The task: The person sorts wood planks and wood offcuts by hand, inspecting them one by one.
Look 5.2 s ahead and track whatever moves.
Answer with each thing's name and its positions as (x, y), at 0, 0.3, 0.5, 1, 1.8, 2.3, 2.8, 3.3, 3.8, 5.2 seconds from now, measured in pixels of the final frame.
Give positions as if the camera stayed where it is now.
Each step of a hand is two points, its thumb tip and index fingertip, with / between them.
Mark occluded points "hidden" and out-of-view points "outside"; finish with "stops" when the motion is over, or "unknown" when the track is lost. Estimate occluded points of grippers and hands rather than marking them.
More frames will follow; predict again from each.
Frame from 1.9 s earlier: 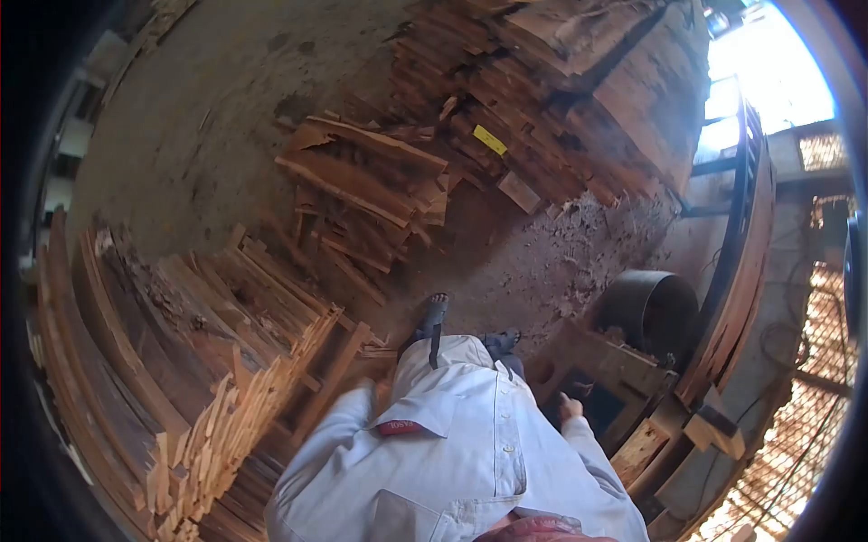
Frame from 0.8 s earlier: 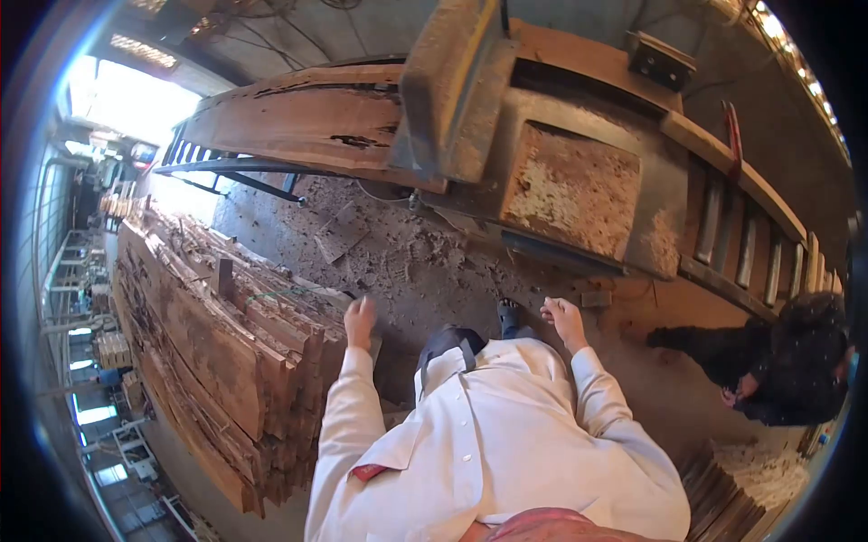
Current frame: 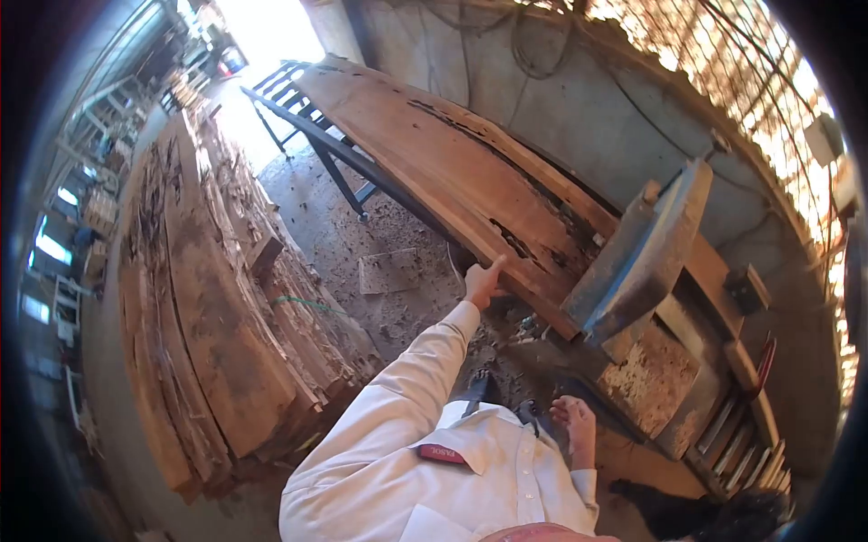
long wood plank with dark cracks: (461, 176) (440, 187) (424, 215) (429, 226) (478, 289) (537, 348) (540, 346) (523, 305) (510, 220) (492, 252)
left hand: (504, 258)/(498, 264) (483, 274)/(477, 278) (442, 300)/(437, 305) (431, 304)/(434, 304) (511, 406)/(510, 396) (526, 427)/(534, 426) (526, 396)/(529, 388) (523, 363)/(525, 360) (551, 306)/(548, 320) (467, 279)/(467, 282)
right hand: (571, 399)/(563, 398) (561, 386)/(554, 382) (556, 387)/(543, 385) (506, 367)/(501, 362) (590, 443)/(577, 439) (630, 478)/(622, 472) (633, 479)/(621, 472) (640, 455)/(630, 449) (676, 379)/(663, 380) (641, 417)/(630, 424)

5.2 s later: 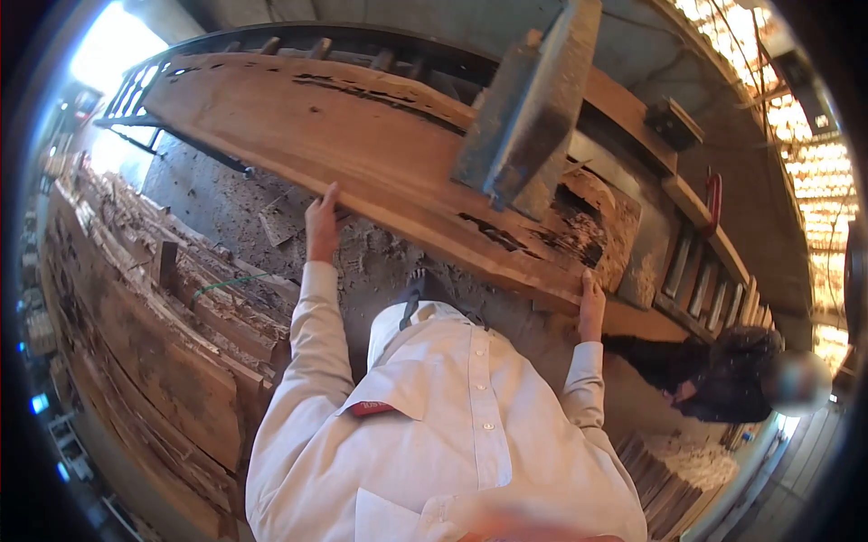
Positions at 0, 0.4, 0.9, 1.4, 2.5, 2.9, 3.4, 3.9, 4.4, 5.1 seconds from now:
long wood plank with dark cracks: (359, 146) (395, 199) (454, 255) (476, 299) (413, 229) (445, 286) (402, 209) (408, 142) (404, 130) (346, 82)
left hand: (336, 185)/(341, 188) (366, 259)/(376, 257) (421, 305)/(423, 303) (446, 292)/(446, 288) (444, 321)/(435, 313) (445, 322)/(424, 323) (442, 293)/(438, 287) (465, 228)/(470, 241) (335, 173)/(341, 180) (336, 117)/(311, 143)
right hand: (590, 272)/(581, 282) (572, 340)/(560, 347) (585, 360)/(577, 353) (594, 388)/(613, 368) (593, 383)/(612, 367) (567, 392)/(576, 372) (576, 357)/(575, 345) (597, 286)/(578, 295) (593, 256)/(610, 256) (587, 213)/(605, 213)

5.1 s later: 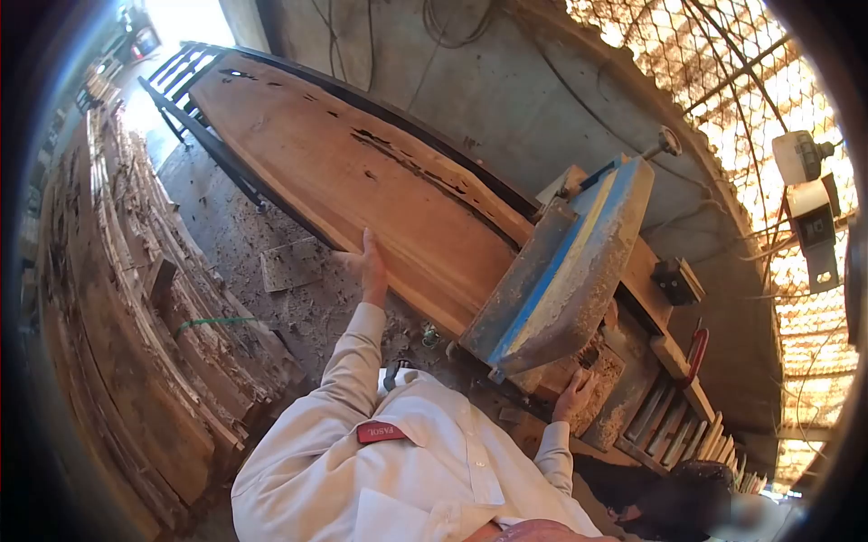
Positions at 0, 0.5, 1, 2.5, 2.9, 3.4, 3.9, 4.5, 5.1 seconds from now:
long wood plank with dark cracks: (387, 190) (453, 235) (427, 221) (448, 248) (453, 252) (439, 242) (455, 249) (447, 240) (435, 259)
left hand: (368, 231)/(336, 244) (378, 230)/(358, 236) (372, 230)/(349, 215) (365, 235)/(343, 245) (365, 234)/(345, 248) (360, 234)/(336, 239) (372, 238)/(347, 253) (367, 235)/(348, 251) (356, 248)/(339, 268)
right hand: (579, 372)/(594, 370) (584, 376)/(595, 372) (581, 375)/(598, 370) (591, 372)/(601, 368) (592, 373)/(603, 369) (589, 371)/(594, 367) (586, 372)/(592, 368) (588, 361)/(583, 368) (573, 380)/(564, 392)

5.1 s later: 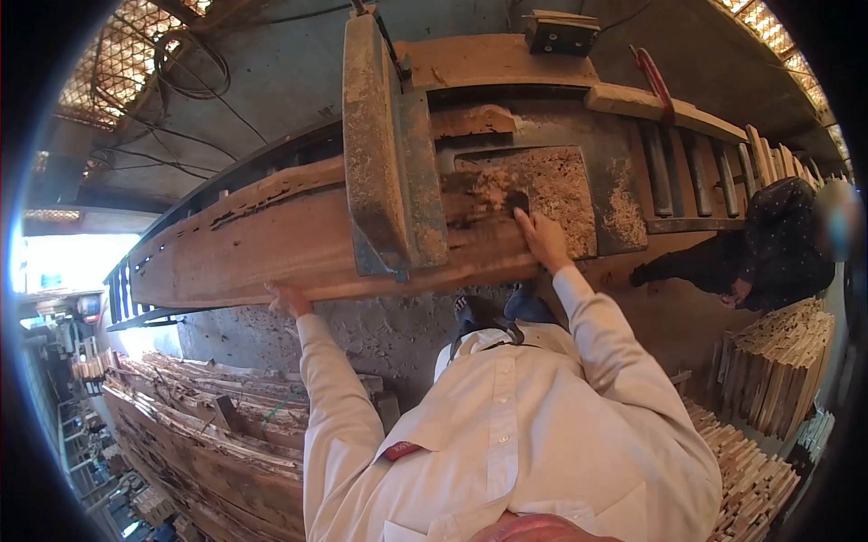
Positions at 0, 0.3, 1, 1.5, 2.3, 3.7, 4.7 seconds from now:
long wood plank with dark cracks: (298, 237) (296, 242) (295, 241) (285, 245) (335, 201) (335, 201) (324, 204)
short wood offcut: (472, 122) (472, 122) (474, 129) (601, 196) (587, 347) hidden hidden
left hand: (267, 279)/(281, 299) (266, 286)/(280, 304) (266, 288)/(277, 307) (265, 281)/(272, 289) (405, 137)/(390, 141) (403, 274)/(409, 277) (466, 219)/(476, 222)
right hand: (518, 211)/(531, 227) (525, 195)/(540, 195) (510, 142)/(505, 124) (629, 229)/(617, 226) (585, 357)/(578, 352) (486, 279)/(487, 270) (502, 139)/(510, 142)

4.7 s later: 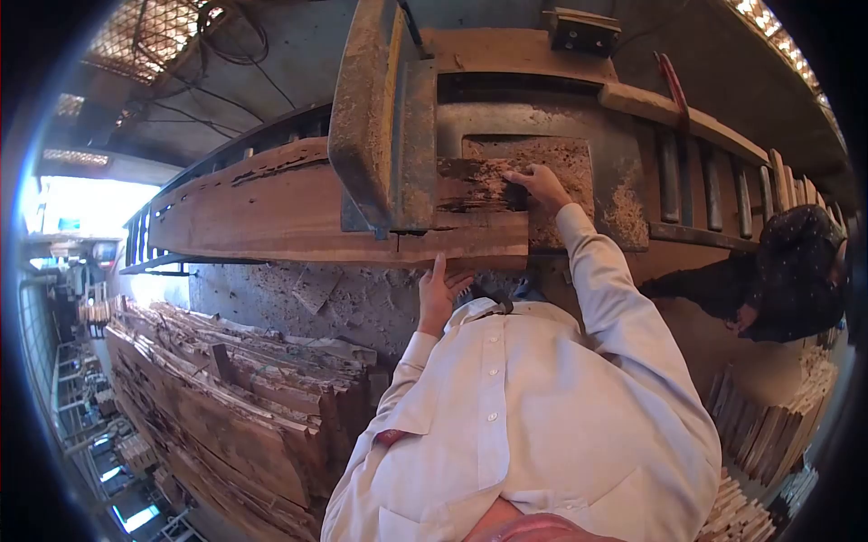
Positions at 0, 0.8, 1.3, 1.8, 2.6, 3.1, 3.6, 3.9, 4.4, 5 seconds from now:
long wood plank with dark cracks: (298, 210) (289, 194) (284, 193) (291, 196) (280, 222) (273, 231) (276, 265) (293, 300) (335, 353) (295, 416)
left hand: (439, 258)/(452, 261) (448, 255)/(452, 257) (529, 259)/(510, 246) (539, 223)/(518, 183) (526, 242)/(505, 210) (331, 260)/(336, 262) (314, 310)/(323, 306) (309, 349)/(317, 350) (285, 367)/(290, 366) (226, 378)/(246, 351)
right hand: (507, 173)/(520, 176) (509, 169)/(525, 180) (508, 172)/(520, 178) (509, 171)/(517, 175) (512, 171)/(520, 178) (515, 227)/(518, 229) (500, 304)/(500, 313) (533, 357)/(541, 345) (522, 481)/(563, 432) (514, 489)/(538, 446)

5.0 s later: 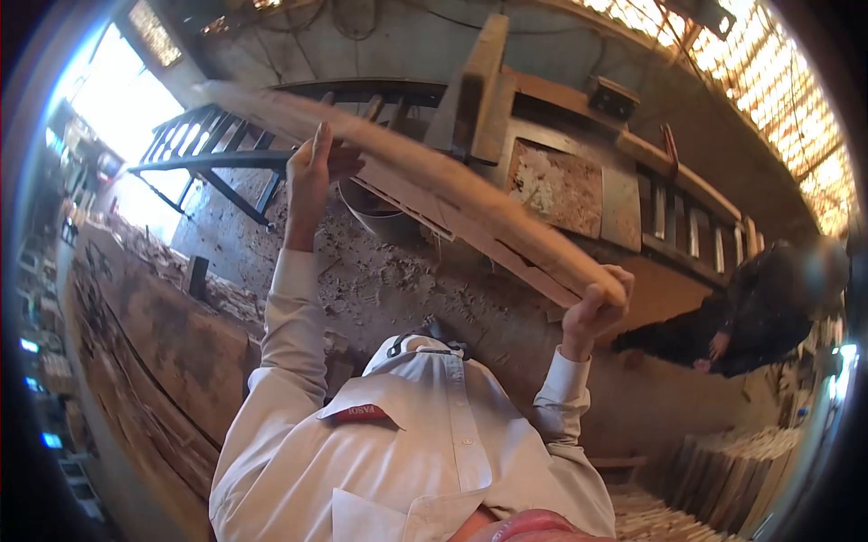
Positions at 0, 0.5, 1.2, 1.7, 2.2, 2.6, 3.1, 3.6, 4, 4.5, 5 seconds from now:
long wood plank with dark cracks: (400, 169) (362, 188) (348, 205) (375, 198) (366, 187) (371, 166) (391, 158) (382, 134) (383, 127) (393, 123) (395, 125)
left hand: (333, 132)/(342, 146) (334, 234)/(342, 242) (329, 252)/(339, 254) (334, 238)/(347, 238) (348, 224)/(360, 231) (390, 217)/(399, 222) (372, 193)/(380, 204) (362, 179)/(366, 185) (363, 176)/(365, 180) (368, 165)/(372, 173) (366, 168)/(371, 173)
right hand: (596, 283)/(600, 270) (579, 266)/(573, 271) (539, 295)/(532, 306) (550, 278)/(542, 293) (560, 256)/(554, 266) (608, 219)/(604, 232) (579, 190)/(573, 202) (559, 155)/(566, 169) (542, 205)/(540, 219) (540, 194)/(537, 205) (543, 194)/(540, 204)

